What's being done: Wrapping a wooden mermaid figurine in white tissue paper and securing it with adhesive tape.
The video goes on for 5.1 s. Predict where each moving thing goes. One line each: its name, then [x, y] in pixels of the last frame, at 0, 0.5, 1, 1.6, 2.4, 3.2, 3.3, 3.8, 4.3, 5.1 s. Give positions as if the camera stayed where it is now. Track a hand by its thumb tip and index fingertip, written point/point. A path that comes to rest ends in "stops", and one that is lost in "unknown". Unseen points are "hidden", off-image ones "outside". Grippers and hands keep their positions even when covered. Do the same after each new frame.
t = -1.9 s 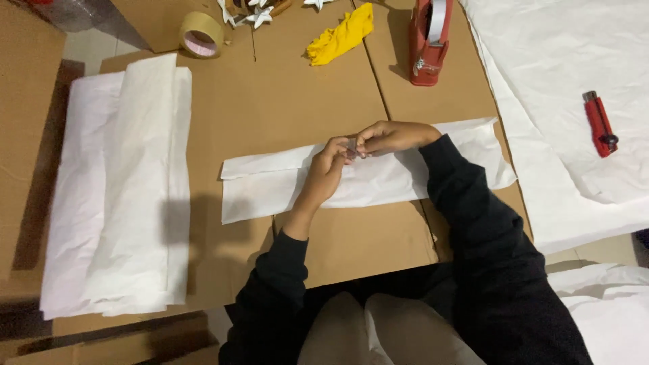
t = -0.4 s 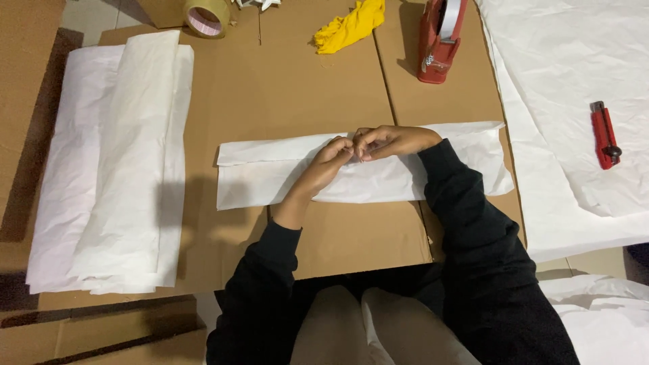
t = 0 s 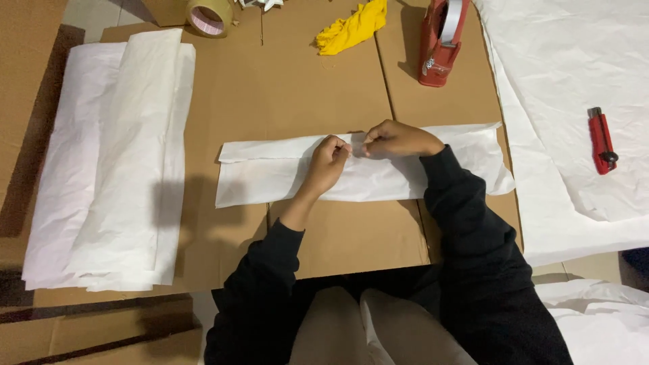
left hand: [346, 147]/[348, 151] [346, 147]/[341, 152] [346, 150]/[342, 154] [347, 151]/[344, 151] [339, 153]/[336, 145] [342, 155]/[345, 145] [342, 157]/[350, 147] [395, 206]/[374, 150] [390, 200]/[376, 152] [387, 201]/[375, 156]
right hand: [361, 151]/[376, 157] [362, 146]/[371, 154] [358, 147]/[368, 152] [355, 148]/[366, 150] [365, 148]/[372, 137] [378, 150]/[386, 137] [390, 130]/[398, 123] [462, 49]/[467, 51] [446, 41]/[465, 43] [450, 35]/[448, 49]

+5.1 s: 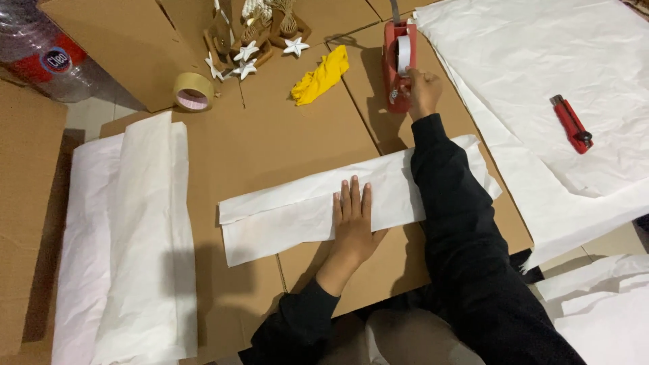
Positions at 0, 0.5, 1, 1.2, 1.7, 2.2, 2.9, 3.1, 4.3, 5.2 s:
long white tissue-wrapped package: [358, 201] [357, 199] [358, 201] [358, 200] [357, 200] [359, 197] [345, 209] [345, 209] [348, 201] [340, 205]
piece of clear adhesive tape: hidden hidden hidden hidden hidden hidden [262, 203] [262, 200] [241, 217] hidden
left hand: [389, 224]/[368, 185] [390, 223]/[369, 183] [389, 227]/[368, 187] [388, 227]/[369, 187] [389, 224]/[367, 183] [387, 227]/[363, 184] [257, 201]/[257, 197] [255, 201]/[255, 195] [231, 221]/[225, 211] [227, 229]/[202, 232]
right hand: [407, 66]/[409, 78] [406, 79]/[416, 84] [405, 81]/[421, 81] [405, 82]/[415, 85] [419, 101]/[422, 102] [409, 56]/[412, 67] [265, 202]/[270, 204] [265, 196]/[273, 198] [248, 217]/[256, 215] [248, 215]/[258, 211]

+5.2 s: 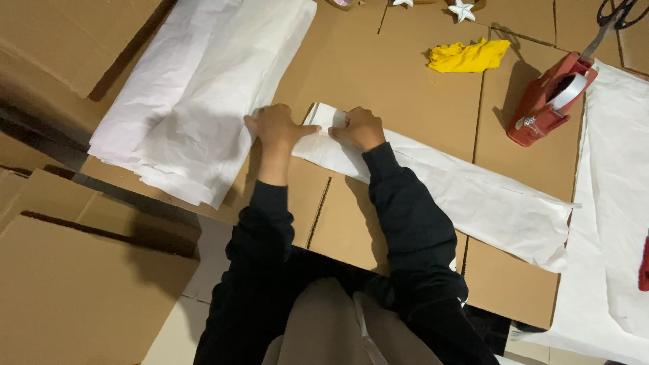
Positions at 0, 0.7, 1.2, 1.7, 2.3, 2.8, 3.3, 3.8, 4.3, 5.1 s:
long white tissue-wrapped package: [431, 184] [439, 188] [445, 184] stops
left hand: [319, 131]/[291, 118] [311, 130]/[295, 102] [305, 97]/[301, 89] [305, 89]/[305, 84] [316, 92]/[316, 88] [307, 90]/[310, 86] stops
right hand: [334, 133]/[344, 136] [365, 126]/[384, 125] [588, 120]/[585, 134] [560, 106]/[563, 115] [575, 107]/[571, 110] [576, 106]/[567, 121] [573, 114]/[566, 124] [574, 108]/[574, 124] [552, 114]/[558, 117] [558, 112]/[566, 120]

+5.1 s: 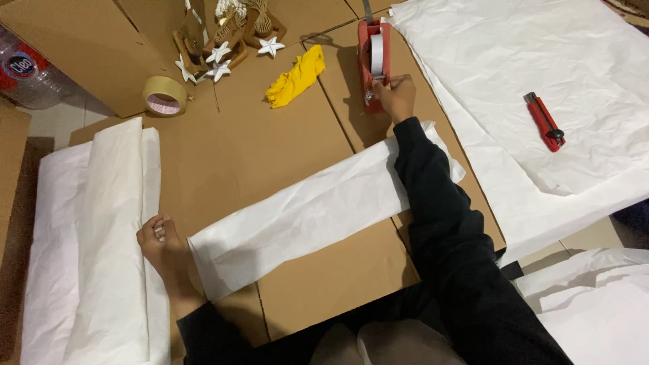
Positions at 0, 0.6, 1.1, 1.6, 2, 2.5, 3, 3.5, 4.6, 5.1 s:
left hand: [167, 219]/[162, 218] [166, 218]/[162, 218] [168, 220]/[162, 219] [170, 222]/[165, 220] [168, 225]/[163, 221] [160, 226]/[155, 219] [395, 179]/[383, 151] [410, 163]/[402, 145] [414, 170]/[406, 154] [414, 168]/[410, 145]
right hand: [377, 81]/[389, 81] [378, 81]/[387, 84] [379, 84]/[388, 86] [383, 83]/[391, 86] [391, 89]/[390, 94] [459, 70]/[460, 54] [428, 132]/[415, 107] [425, 129]/[425, 105] [442, 112]/[434, 119] [434, 136]/[438, 147]

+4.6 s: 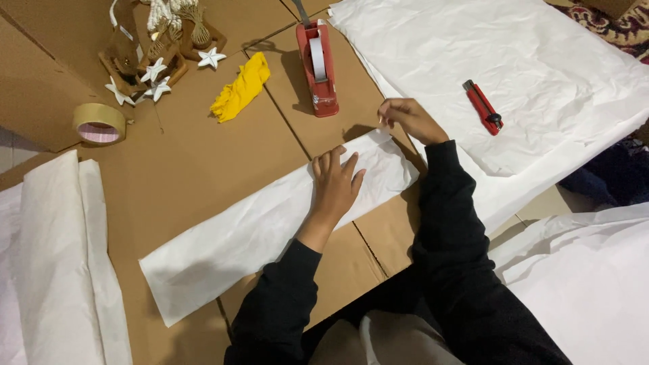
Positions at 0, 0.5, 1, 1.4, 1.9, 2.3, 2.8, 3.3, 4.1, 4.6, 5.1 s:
long white tissue-wrapped package: [284, 222] [282, 225] [282, 225] [279, 226] [280, 224] [280, 225] [281, 224] [279, 221] [300, 202] [298, 205] [302, 196]
left hand: [364, 171]/[355, 156] [364, 169]/[357, 147] [365, 171]/[361, 148] [364, 171]/[366, 154] [363, 172]/[366, 154] [363, 171]/[366, 154] [364, 173]/[366, 155] [364, 178]/[362, 159] [285, 216]/[252, 209] [259, 238]/[257, 227] [246, 238]/[248, 233]
right hand: [382, 111]/[375, 119] [378, 135]/[384, 145] [371, 142]/[382, 149] [367, 144]/[384, 151] [392, 139]/[404, 134] [378, 151]/[391, 131] [381, 146]/[386, 130] [391, 134]/[391, 127] [375, 151]/[385, 143] [373, 143]/[371, 134] [385, 110]/[377, 118]

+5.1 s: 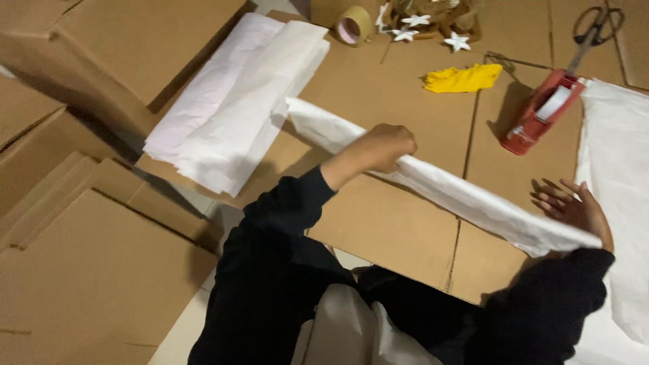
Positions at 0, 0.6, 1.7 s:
long white tissue-wrapped package: [431, 182] [329, 71] [223, 91]
left hand: [393, 161]/[398, 159] [272, 95]/[287, 82] [240, 100]/[237, 98]
right hand: [582, 180]/[563, 182] [575, 187]/[562, 186] [574, 194]/[558, 186]

